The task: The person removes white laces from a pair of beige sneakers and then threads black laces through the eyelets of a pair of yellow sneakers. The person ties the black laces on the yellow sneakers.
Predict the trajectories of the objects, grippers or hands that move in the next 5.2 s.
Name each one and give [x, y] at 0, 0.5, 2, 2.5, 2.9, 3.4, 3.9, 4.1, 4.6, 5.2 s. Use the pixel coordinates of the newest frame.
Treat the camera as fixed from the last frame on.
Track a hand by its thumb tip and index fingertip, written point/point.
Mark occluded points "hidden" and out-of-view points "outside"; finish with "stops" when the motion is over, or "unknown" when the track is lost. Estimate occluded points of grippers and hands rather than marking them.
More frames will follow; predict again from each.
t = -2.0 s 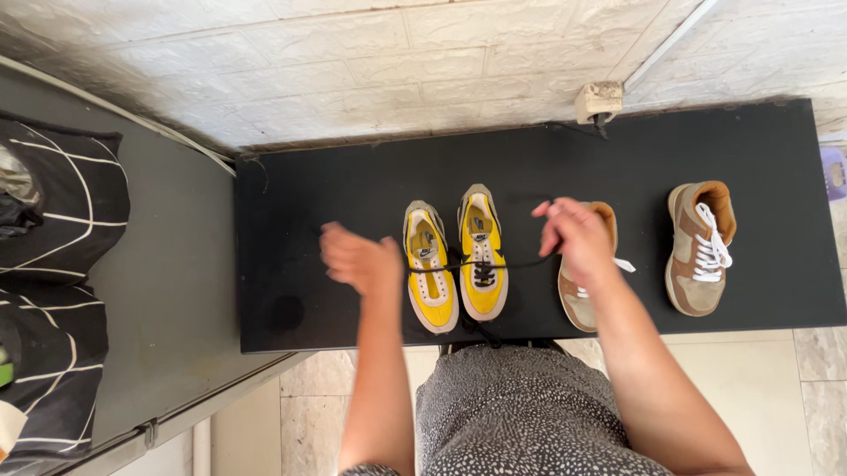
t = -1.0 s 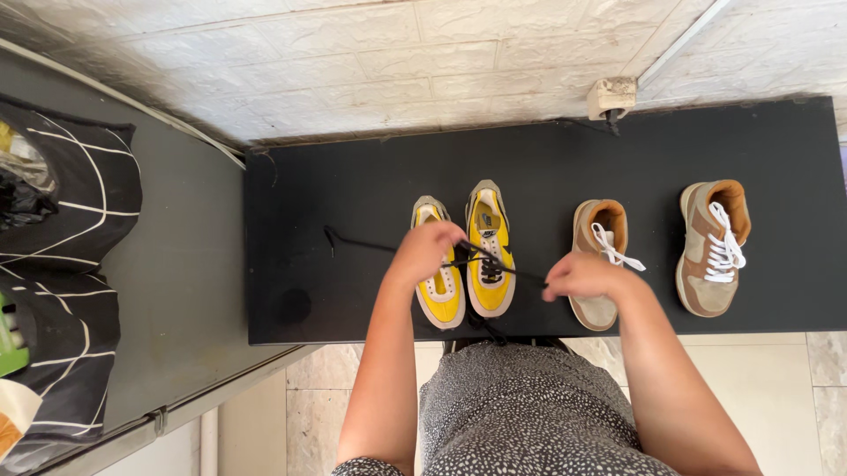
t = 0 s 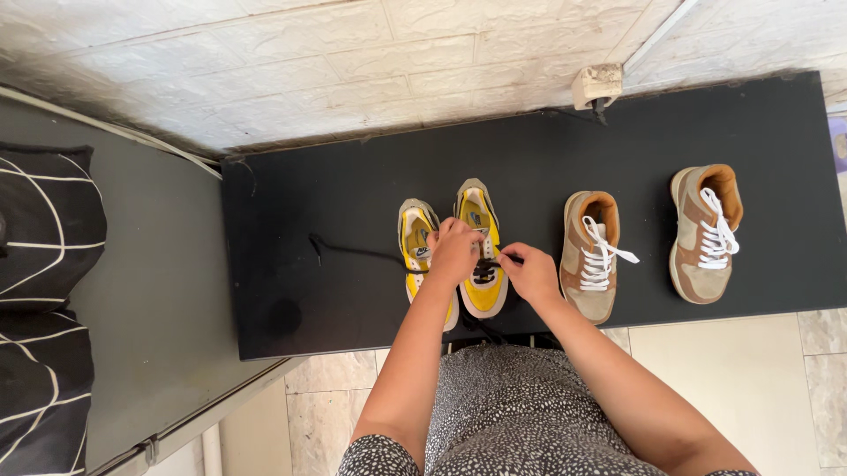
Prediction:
black shoelace: [484, 267] [484, 268] [466, 263] [467, 259] [462, 254] [475, 253] [481, 249] [482, 253] [481, 257] [483, 262]
left hand: [474, 250]/[483, 241] [480, 257]/[485, 242] [427, 212]/[414, 192] [486, 290]/[472, 265] [483, 294]/[477, 268] [466, 246]/[462, 241] [480, 269]/[479, 260] [473, 257]/[472, 253] [480, 266]/[475, 256] [478, 266]/[474, 260]
right hand: [499, 257]/[504, 253] [498, 257]/[502, 251] [485, 268]/[486, 260] [483, 256]/[488, 255] [477, 229]/[481, 224] [483, 224]/[491, 223] [496, 231]/[500, 227] [495, 253]/[495, 244] [487, 257]/[485, 250] [493, 263]/[494, 257]

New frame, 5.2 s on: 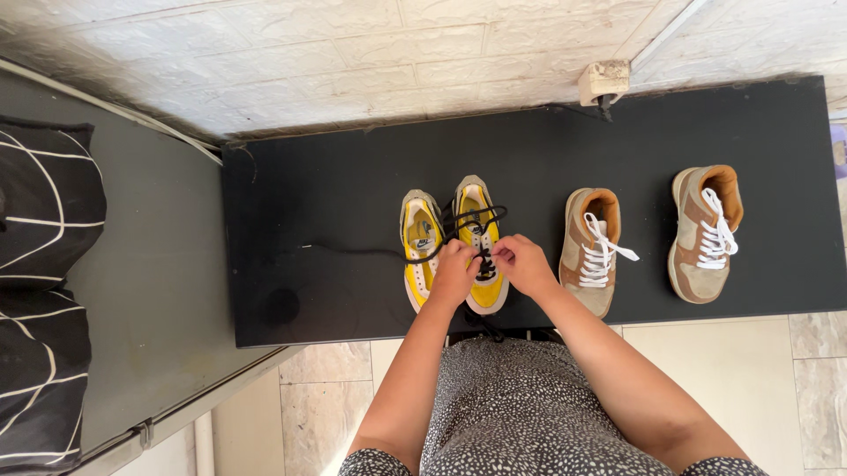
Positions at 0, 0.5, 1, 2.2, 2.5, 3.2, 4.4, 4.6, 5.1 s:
yellow sneaker with black lacing: [480, 246] [483, 251] [490, 255] [496, 255] [496, 255] [488, 253] stops
black shoelace: [486, 257] [483, 241] [492, 251] [498, 257] [494, 257] [469, 263] [480, 264] stops
left hand: [480, 260]/[477, 254] [489, 276]/[492, 275] [474, 261]/[475, 248] [445, 229]/[449, 233] [339, 214]/[363, 222] [430, 232]/[436, 230] [467, 253]/[465, 253] [470, 250]/[467, 250] [477, 255]/[473, 253]
right hand: [496, 258]/[497, 252] [493, 233]/[497, 212] [509, 210]/[508, 208] [523, 277]/[529, 240] [520, 239]/[516, 230] [484, 255]/[483, 243] [490, 250]/[487, 238] stops

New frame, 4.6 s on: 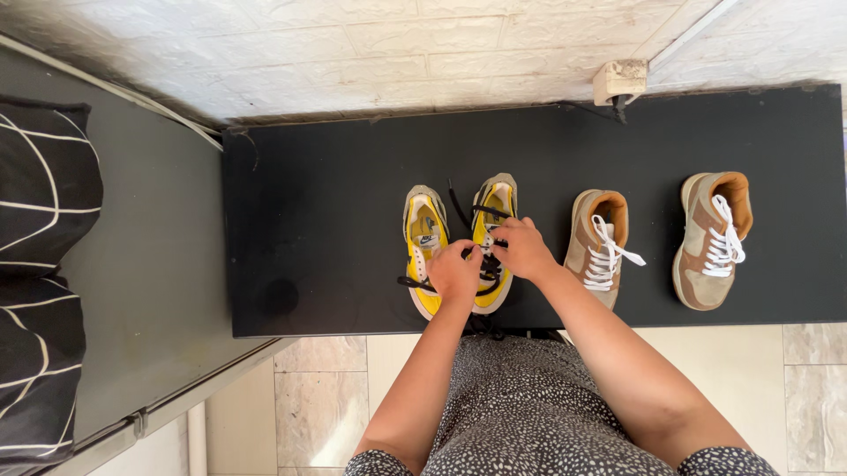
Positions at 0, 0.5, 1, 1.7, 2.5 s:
black shoelace: [487, 263] [491, 265] [491, 263] [491, 265] [501, 245]
right hand: [495, 249]/[493, 237] [496, 250]/[493, 238] [496, 248]/[493, 237] [497, 257]/[494, 250] [637, 130]/[628, 131]

